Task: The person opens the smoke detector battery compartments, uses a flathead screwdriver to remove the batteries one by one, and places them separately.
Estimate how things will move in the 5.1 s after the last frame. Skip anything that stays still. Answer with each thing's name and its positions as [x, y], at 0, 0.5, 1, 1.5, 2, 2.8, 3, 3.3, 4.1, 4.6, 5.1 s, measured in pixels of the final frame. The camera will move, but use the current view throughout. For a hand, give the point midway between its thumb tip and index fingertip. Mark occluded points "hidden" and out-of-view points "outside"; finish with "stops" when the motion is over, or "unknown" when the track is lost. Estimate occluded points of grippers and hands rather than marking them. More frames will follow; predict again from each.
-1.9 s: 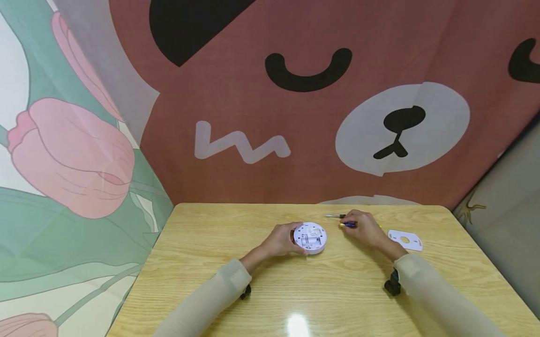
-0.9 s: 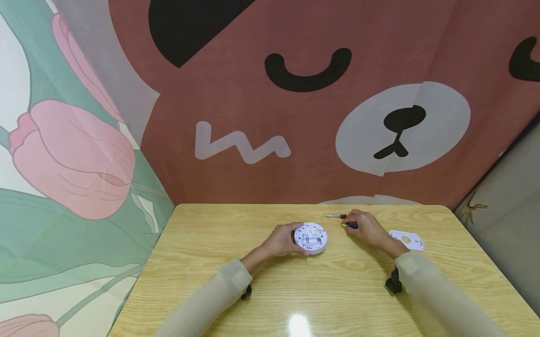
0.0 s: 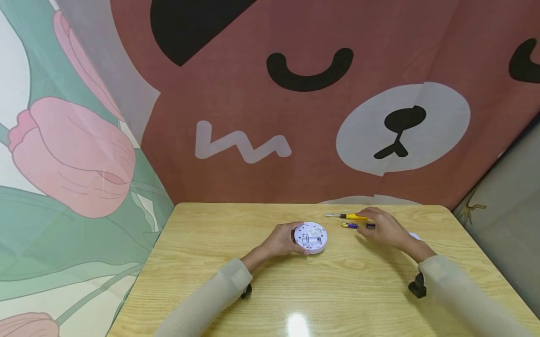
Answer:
white plastic cover plate: [413, 236] [413, 236] [413, 236] [413, 236] [401, 238] [402, 239] [401, 239] [402, 239] [395, 238] [382, 239] [369, 239]
right hand: [360, 223] [372, 224] [383, 228] [395, 236] [400, 241] [402, 243] [402, 243] [402, 243] [397, 241] [384, 239] [371, 240]

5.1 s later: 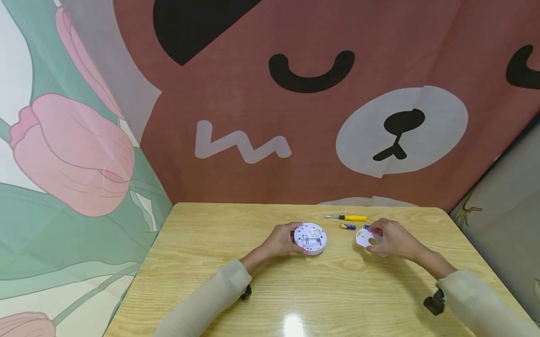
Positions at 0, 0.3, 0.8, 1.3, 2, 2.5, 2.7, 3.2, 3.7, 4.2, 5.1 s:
white plastic cover plate: [370, 240] [363, 239] [355, 237] [347, 236] [335, 236] [324, 236] [320, 235] [313, 233] stops
right hand: [369, 241] [364, 240] [356, 239] [349, 238] [337, 239] [326, 239] [322, 238] [315, 235] [311, 236] [311, 236] [323, 232]

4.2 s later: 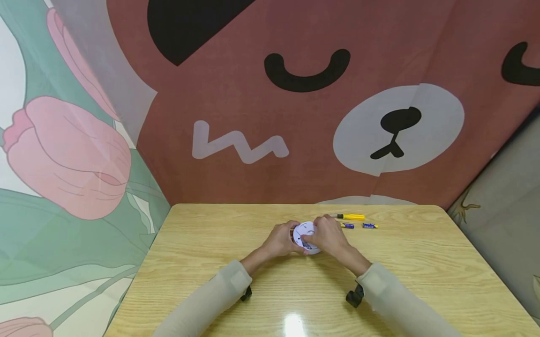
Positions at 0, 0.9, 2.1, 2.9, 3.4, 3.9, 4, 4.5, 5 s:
left hand: [307, 240] [307, 238] [308, 233] [308, 233] [308, 232] [309, 228] [310, 227] [311, 229] [307, 229]
right hand: [310, 236] [321, 232] [321, 237] [320, 238] [319, 237] [320, 224] [319, 224] [316, 226] [316, 229]

